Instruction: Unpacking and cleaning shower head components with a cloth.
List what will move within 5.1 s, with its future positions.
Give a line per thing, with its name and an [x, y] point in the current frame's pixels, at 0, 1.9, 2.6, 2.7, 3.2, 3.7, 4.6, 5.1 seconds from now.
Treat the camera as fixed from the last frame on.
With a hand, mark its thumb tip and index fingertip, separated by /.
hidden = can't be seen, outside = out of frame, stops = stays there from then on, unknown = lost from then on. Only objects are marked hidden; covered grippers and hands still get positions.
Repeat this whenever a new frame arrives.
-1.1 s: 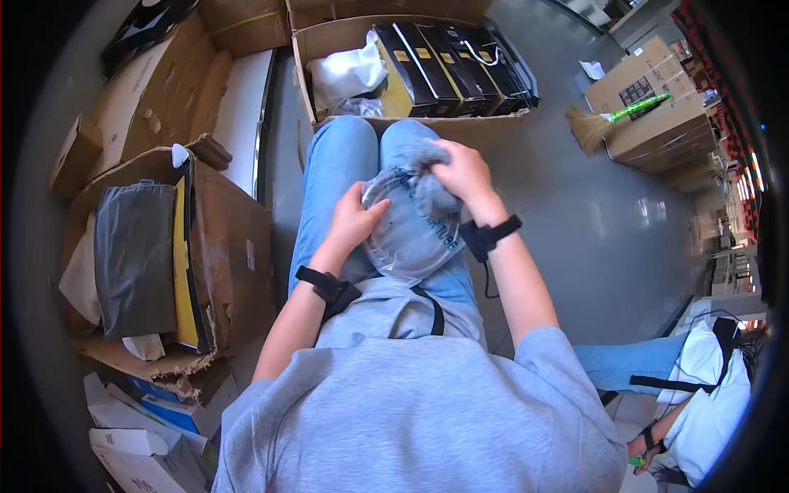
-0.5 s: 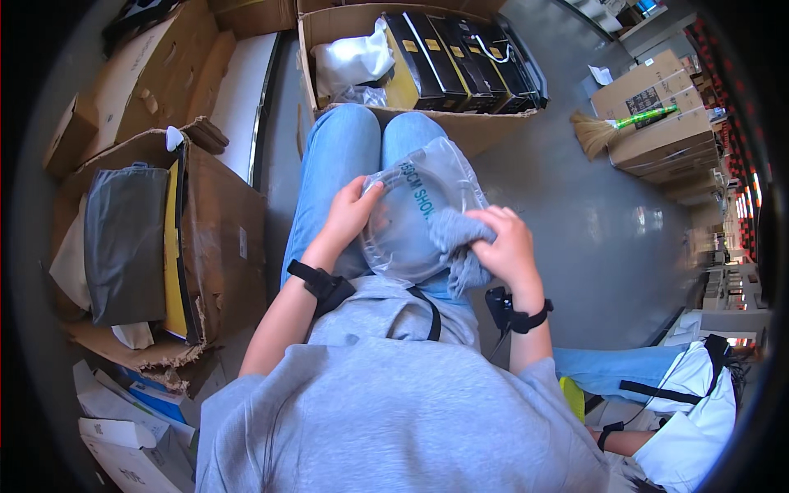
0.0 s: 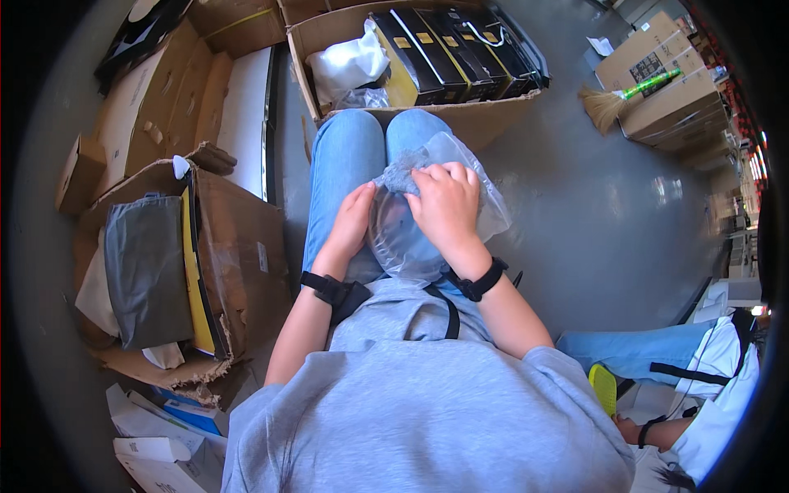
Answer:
coiled shower hose in clear plastic bag: [417, 224] [431, 210] stops
light blue cleaning cloth: [402, 179] [461, 224] [468, 214] [468, 214] [456, 207] [456, 204] [464, 205] [464, 206]
left hand: [370, 185]/[387, 187] [392, 195]/[392, 190] [381, 189]/[384, 193] [380, 188]/[383, 192] [367, 177]/[373, 187] [358, 177]/[351, 187] stops
right hand: [408, 191]/[418, 174] [449, 261]/[439, 259] [428, 238]/[425, 233] [426, 240]/[424, 236] [419, 232]/[418, 224] [412, 232]/[412, 221] [421, 232]/[418, 225] [422, 232]/[418, 223]

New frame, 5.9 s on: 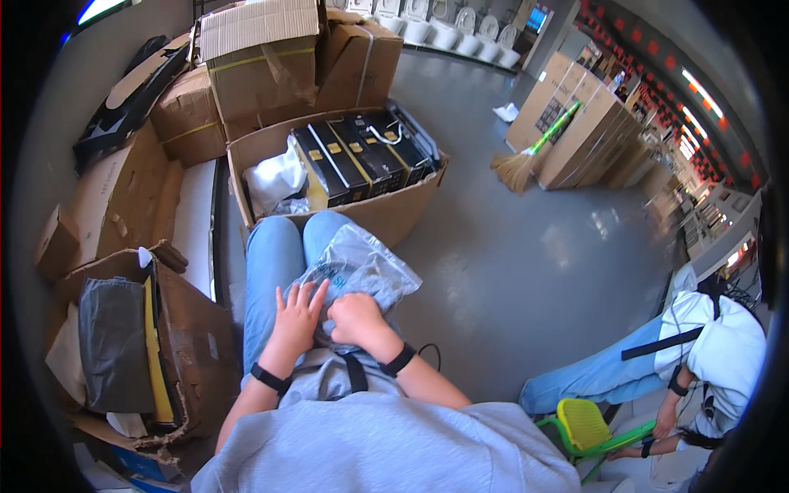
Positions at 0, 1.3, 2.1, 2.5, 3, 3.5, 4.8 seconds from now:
coiled shower hose in clear plastic bag: [345, 274] [364, 287] [371, 288] [365, 292] [366, 292] [360, 295] [355, 298]
light blue cleaning cloth: [367, 286] [464, 263] [428, 266] [346, 263] [386, 305] [378, 250] [345, 265]
left hand: [308, 324]/[325, 282] [338, 325]/[346, 309] [343, 285]/[344, 276] [335, 288]/[342, 280] [324, 270]/[336, 282] [325, 268]/[334, 279] [321, 271]/[330, 275]
right hand: [339, 327]/[336, 322] [496, 267]/[507, 241] [442, 251]/[452, 239] [342, 266]/[351, 260] [345, 334]/[353, 325] [372, 260]/[382, 252] [347, 274]/[354, 270]

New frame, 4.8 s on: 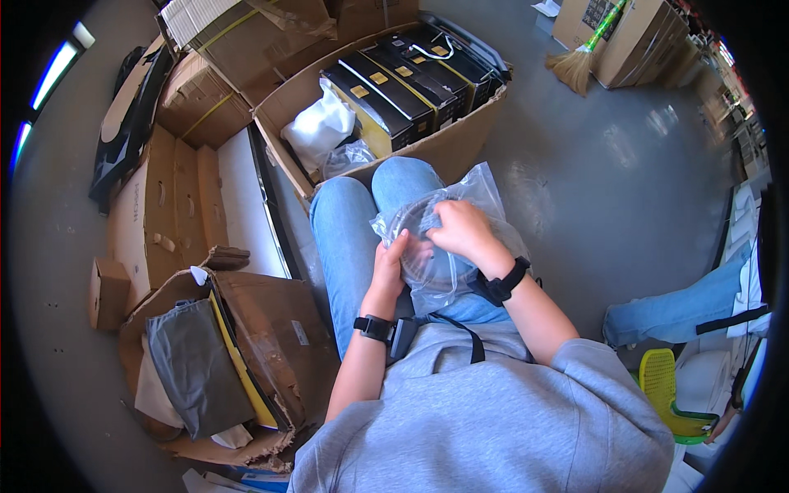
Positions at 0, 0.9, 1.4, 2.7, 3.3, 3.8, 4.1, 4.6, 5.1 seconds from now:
coiled shower hose in clear plastic bag: [444, 246] [287, 169] [333, 155] stops
light blue cleaning cloth: [432, 219] [431, 255] [516, 230] [554, 219] [551, 236] [562, 231] [548, 255] [500, 307] [482, 292]
grey fabric pouch: [197, 366] [197, 366] [197, 366] [212, 351] [224, 338] [175, 334] [259, 286] [392, 290] [389, 245]
left hand: [405, 232]/[415, 232] [260, 193]/[256, 184] [350, 175]/[340, 171] [215, 378]/[198, 380] [241, 361]/[225, 356] [195, 374]/[179, 370] [220, 357]/[204, 353] [355, 304]/[353, 292] [303, 260]/[264, 239]
right hand: [436, 230]/[443, 222] [433, 275]/[438, 264] [542, 244]/[545, 230] [590, 191]/[590, 189] [582, 213]/[587, 212] [610, 215]/[609, 206] [583, 231]/[573, 211] [479, 278]/[475, 261] [485, 247]/[473, 224]

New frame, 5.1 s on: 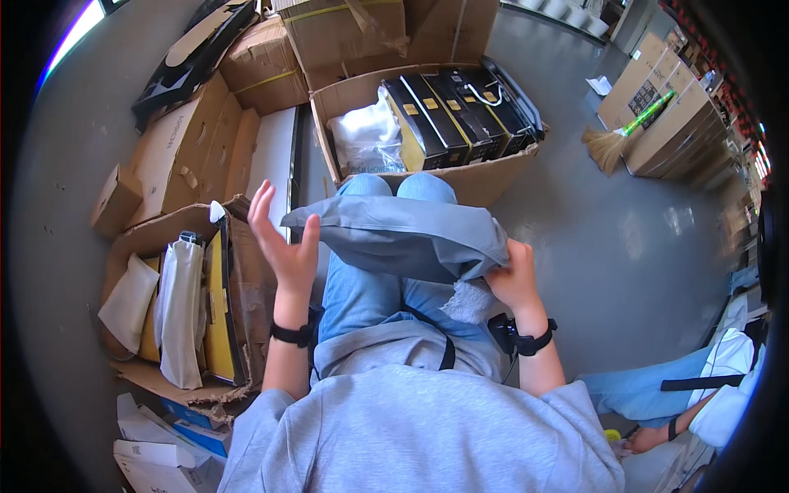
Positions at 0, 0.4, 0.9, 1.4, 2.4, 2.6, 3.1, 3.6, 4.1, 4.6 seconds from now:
light blue cleaning cloth: [469, 301] [484, 287] [485, 273] [479, 284] [424, 245] [429, 244] [426, 266] [425, 248] [422, 229] [428, 248]
grey fabric pouch: [401, 237] [404, 231] [199, 293] [206, 296] stops
rectangular grey shower head: hidden hidden [426, 244] [404, 241] [393, 236] [393, 236] [393, 236] [404, 242] stops
left hand: [326, 220]/[299, 191] [312, 214]/[312, 228] [154, 338]/[142, 350] [333, 250]/[324, 246] [354, 279]/[337, 260] [391, 275]/[376, 247] [375, 249]/[367, 243] [359, 249]/[349, 224] stops
right hand: [481, 262]/[477, 239] [502, 243]/[498, 239] [490, 224]/[485, 226] [481, 263]/[467, 259] [438, 264]/[442, 218] [446, 271]/[448, 219] [471, 271]/[474, 257] [396, 270]/[386, 235] [394, 255]/[380, 227] [431, 267]/[419, 240]

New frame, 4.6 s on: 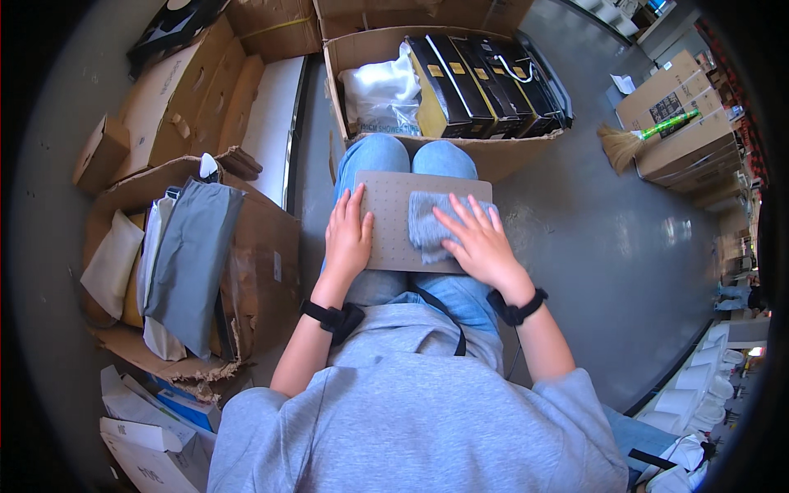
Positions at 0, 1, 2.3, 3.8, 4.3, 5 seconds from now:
light blue cleaning cloth: [444, 226] [462, 263] [476, 270] [444, 271] stops
rectangular grey shower head: [420, 223] [422, 219] [413, 182] stops
left hand: [369, 215]/[360, 187] [380, 232]/[387, 209] [426, 302]/[436, 265] [381, 267]/[397, 254] [379, 267]/[396, 254] [385, 284]/[401, 273]
right hand: [445, 247]/[435, 216] [452, 274]/[453, 263] [445, 283]/[442, 272] [419, 258]/[422, 225] [418, 258]/[423, 225] [413, 312]/[427, 269]

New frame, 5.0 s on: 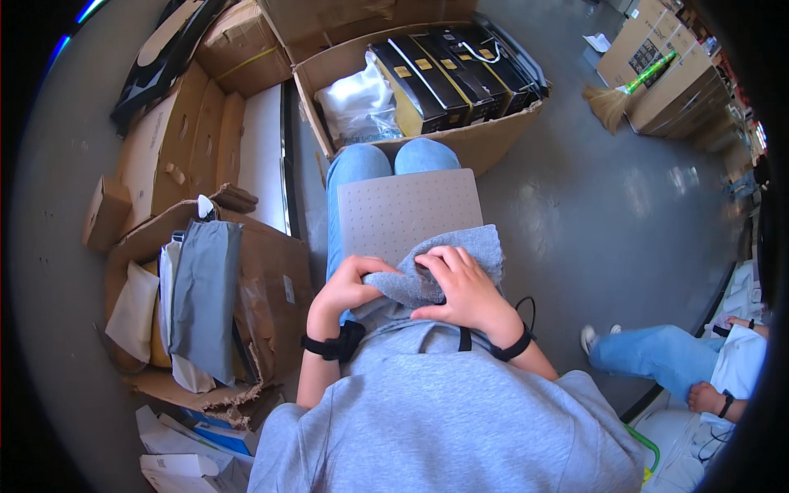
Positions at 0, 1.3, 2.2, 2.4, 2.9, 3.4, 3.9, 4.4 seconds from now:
light blue cleaning cloth: [441, 265] [500, 259] [552, 293] [548, 290] [557, 258] [560, 257] [564, 250] [566, 236]
left hand: [385, 287]/[399, 274] [448, 266]/[453, 224] [554, 269]/[559, 256] [563, 261]/[563, 250] [557, 245]/[554, 236] [559, 246]/[554, 239] [555, 246]/[547, 243] [556, 227]/[539, 233]
right hand: [416, 310]/[423, 266] [547, 254]/[553, 241] [576, 256]/[579, 261] [570, 254]/[574, 254] [561, 253]/[565, 255] [561, 253]/[566, 250] [566, 250]/[567, 246] [573, 224]/[573, 218]

